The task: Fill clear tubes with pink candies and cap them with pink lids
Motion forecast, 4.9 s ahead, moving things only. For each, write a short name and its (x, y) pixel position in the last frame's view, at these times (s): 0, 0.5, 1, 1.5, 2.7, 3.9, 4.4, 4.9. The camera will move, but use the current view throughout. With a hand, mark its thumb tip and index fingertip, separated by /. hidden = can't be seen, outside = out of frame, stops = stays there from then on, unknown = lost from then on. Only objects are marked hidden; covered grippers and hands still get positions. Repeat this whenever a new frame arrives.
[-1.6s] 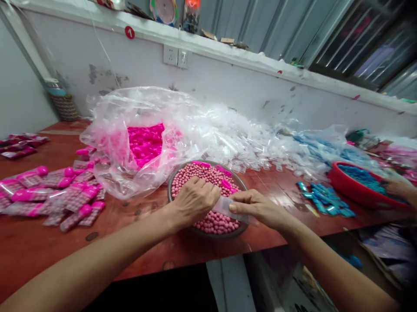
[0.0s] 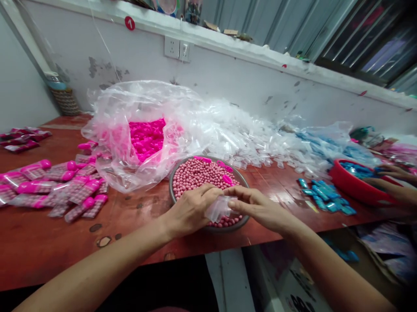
bunch of clear plastic tubes: (216, 209) (211, 205) (176, 192) (186, 198) (200, 217) hidden hidden (201, 188)
clear plastic tube: hidden hidden (225, 173) (203, 199) hidden hidden hidden hidden
left hand: (212, 207)/(226, 194) (211, 206)/(218, 193) (187, 199)/(182, 185) (199, 212)/(200, 195) (189, 215)/(206, 204) (218, 168)/(217, 178) (230, 166)/(229, 163) (143, 207)/(152, 201)
right hand: (228, 203)/(223, 198) (224, 199)/(222, 192) (223, 171)/(223, 167) (204, 203)/(206, 195) (197, 244)/(191, 191) (211, 194)/(201, 178) (202, 189)/(198, 176) (233, 205)/(229, 197)

